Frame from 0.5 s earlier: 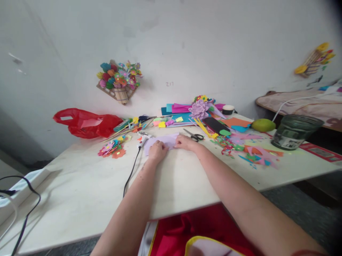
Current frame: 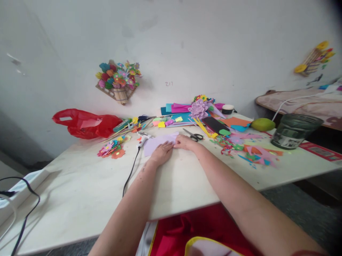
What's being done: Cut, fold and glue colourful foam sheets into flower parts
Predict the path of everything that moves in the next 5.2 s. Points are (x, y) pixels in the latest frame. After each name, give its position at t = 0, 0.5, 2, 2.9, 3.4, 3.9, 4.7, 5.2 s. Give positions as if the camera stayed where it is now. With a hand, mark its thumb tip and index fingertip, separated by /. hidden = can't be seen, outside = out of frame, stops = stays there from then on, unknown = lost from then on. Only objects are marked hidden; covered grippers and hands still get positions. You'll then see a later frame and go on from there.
left hand: (172, 150)/(175, 145) (176, 153)/(175, 144) (177, 153)/(177, 146) (169, 148)/(168, 142) (165, 147)/(164, 142) (165, 147)/(165, 142) (167, 149)/(165, 147) (166, 149)/(165, 149)

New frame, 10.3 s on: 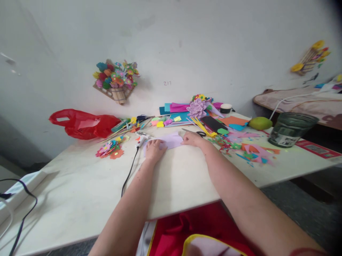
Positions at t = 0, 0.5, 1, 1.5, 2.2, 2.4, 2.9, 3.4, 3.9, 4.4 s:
left hand: (166, 147)/(164, 143) (165, 149)/(172, 147) (169, 151)/(174, 146) (170, 151)/(174, 146) (169, 149)/(171, 149) (167, 151)/(169, 148) (163, 148)/(163, 149) (168, 147)/(168, 149) (163, 151)/(161, 152) (164, 149)/(162, 149)
right hand: (182, 143)/(186, 144) (182, 144)/(186, 141) (184, 138)/(185, 137) (176, 136)/(176, 138) (177, 142)/(175, 143) (177, 142)/(175, 143) (178, 142)/(177, 143) (170, 146)/(169, 146) stops

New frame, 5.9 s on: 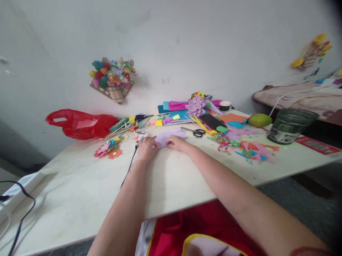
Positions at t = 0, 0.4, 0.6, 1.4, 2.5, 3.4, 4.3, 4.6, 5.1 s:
left hand: (159, 148)/(158, 149) (156, 149)/(155, 149) (156, 148)/(154, 148) (158, 148)/(155, 149) (157, 148)/(153, 151) (156, 148)/(153, 141) (160, 146)/(156, 138) (158, 146)/(155, 140) (156, 146)/(154, 141)
right hand: (167, 146)/(166, 145) (169, 145)/(167, 146) (168, 145)/(167, 145) (166, 147)/(166, 146) (166, 146)/(168, 145) (163, 146)/(168, 146) (161, 146)/(168, 146) (162, 146)/(168, 146) (170, 145)/(174, 145)

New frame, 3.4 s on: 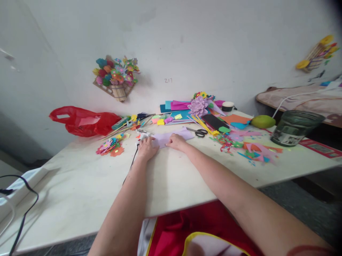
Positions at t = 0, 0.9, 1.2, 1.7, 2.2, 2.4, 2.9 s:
left hand: (158, 146)/(154, 139) (162, 145)/(158, 137) (159, 145)/(157, 139) (158, 145)/(156, 140) (158, 146)/(156, 140) (158, 145)/(159, 137) (177, 149)/(173, 142)
right hand: (165, 145)/(170, 145) (163, 145)/(170, 145) (164, 145)/(169, 145) (172, 144)/(176, 144) (174, 142)/(179, 140) stops

